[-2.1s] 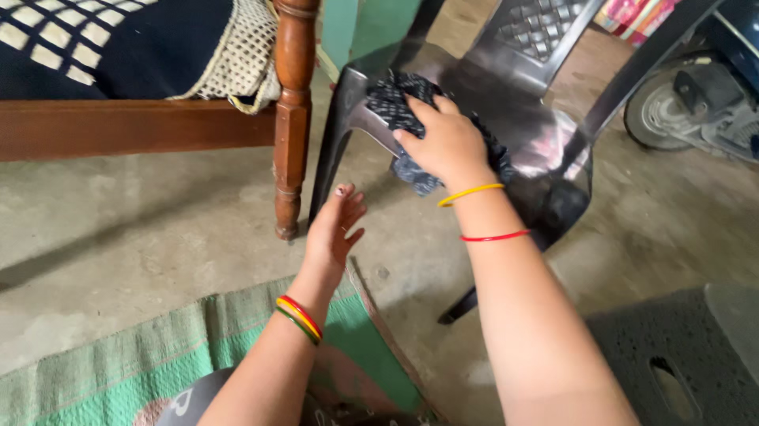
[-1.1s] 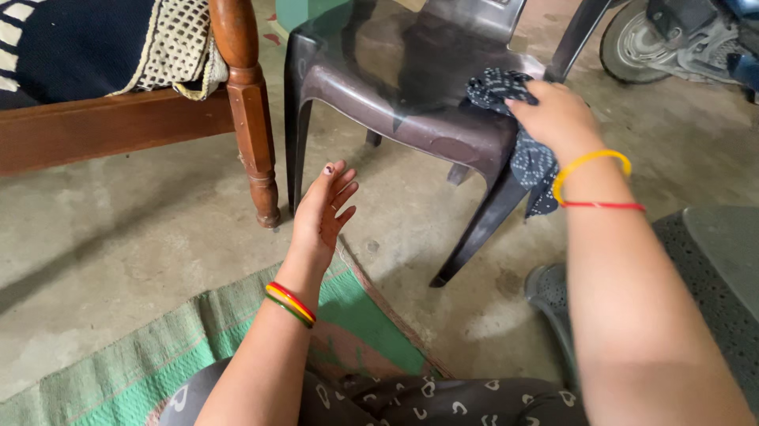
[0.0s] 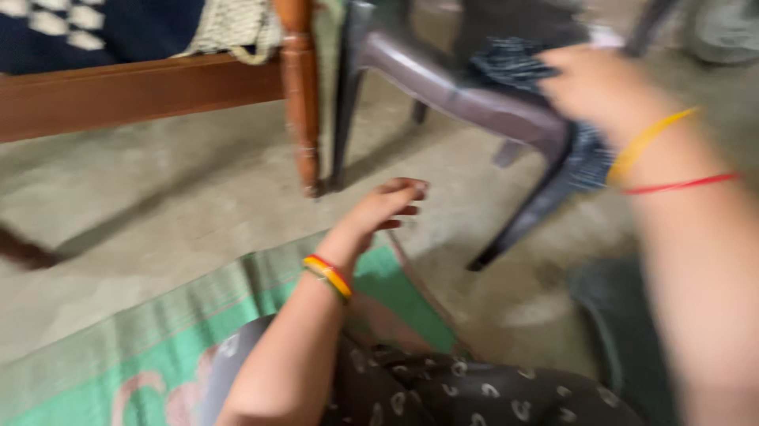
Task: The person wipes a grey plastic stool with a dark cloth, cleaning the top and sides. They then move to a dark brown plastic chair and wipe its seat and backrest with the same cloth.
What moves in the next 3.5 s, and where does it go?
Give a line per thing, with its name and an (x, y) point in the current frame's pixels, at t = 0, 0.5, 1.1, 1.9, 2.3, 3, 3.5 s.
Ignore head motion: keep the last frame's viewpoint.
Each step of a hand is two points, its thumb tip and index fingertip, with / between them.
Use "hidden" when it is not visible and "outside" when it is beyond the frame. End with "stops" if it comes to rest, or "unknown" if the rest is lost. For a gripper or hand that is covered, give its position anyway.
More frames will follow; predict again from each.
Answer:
dark patterned cloth: (540, 85) hidden hidden hidden (543, 76) (463, 59) (473, 85)
left hand: (418, 190)/(424, 188) (340, 184)/(347, 180) (393, 190)/(394, 188) (338, 189)/(342, 187) (368, 187)/(374, 184) (397, 189)/(405, 181) (347, 192)/(358, 190)

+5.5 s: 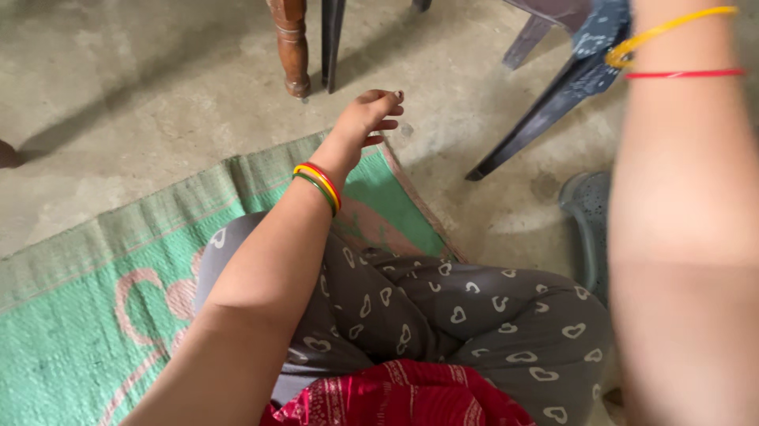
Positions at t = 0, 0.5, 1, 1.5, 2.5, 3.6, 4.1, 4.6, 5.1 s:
dark patterned cloth: hidden hidden outside outside outside hidden (615, 6) outside outside

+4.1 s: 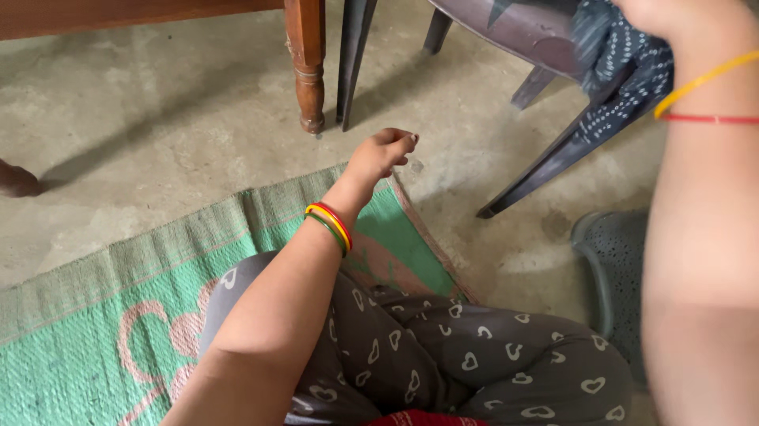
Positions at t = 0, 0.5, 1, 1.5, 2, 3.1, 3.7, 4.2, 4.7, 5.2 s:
dark patterned cloth: (623, 59) (619, 49) (597, 42) (608, 32) (573, 24) (618, 28) (594, 6) outside (596, 4) (589, 17)
right hand: (593, 4)/outside outside outside outside outside outside outside (563, 4)/outside (561, 0)/outside (580, 6)/outside

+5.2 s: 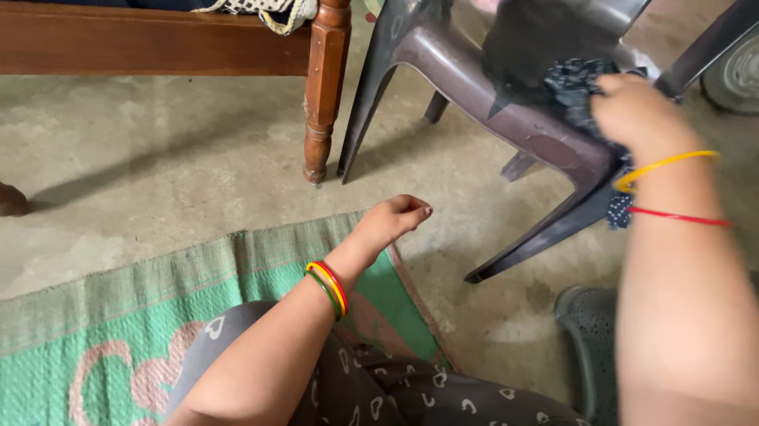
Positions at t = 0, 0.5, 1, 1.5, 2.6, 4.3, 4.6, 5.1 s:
dark patterned cloth: (593, 106) (581, 97) (602, 123) (534, 100) (566, 108) hidden (565, 126) (537, 109)
left hand: (427, 212)/(425, 211) (426, 216)/(423, 214) (428, 213)/(425, 212) (425, 213)/(421, 211) (389, 216)/(391, 214) (413, 212)/(408, 210) stops
right hand: (585, 97)/(595, 80) (574, 87)/(585, 82) (587, 104)/(595, 94) (533, 91)/(538, 55) (558, 63)/(564, 58) unknown

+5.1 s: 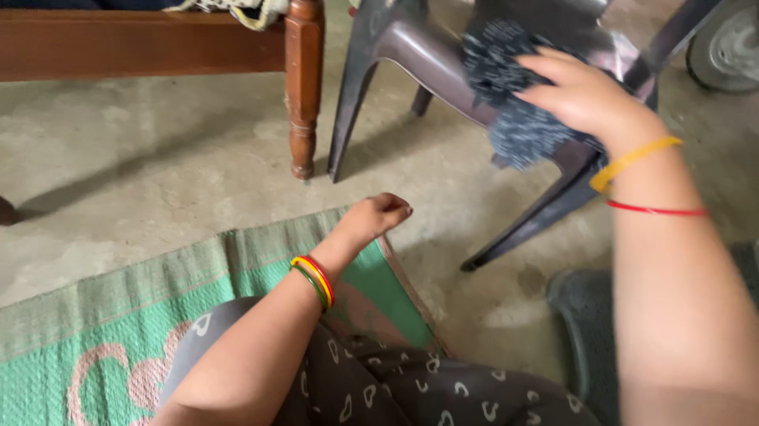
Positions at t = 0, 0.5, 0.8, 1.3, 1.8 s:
dark patterned cloth: (522, 97) (511, 88) (559, 75) (541, 115) (579, 94)
left hand: (407, 210)/(402, 206) (408, 211)/(404, 207) (407, 206)/(405, 202) (512, 200)/(518, 175) (537, 90)/(535, 68)
right hand: (522, 92)/(524, 62) (515, 79)/(515, 53) (533, 62)/(548, 63) (514, 105)/(521, 95) (539, 102)/(534, 91)

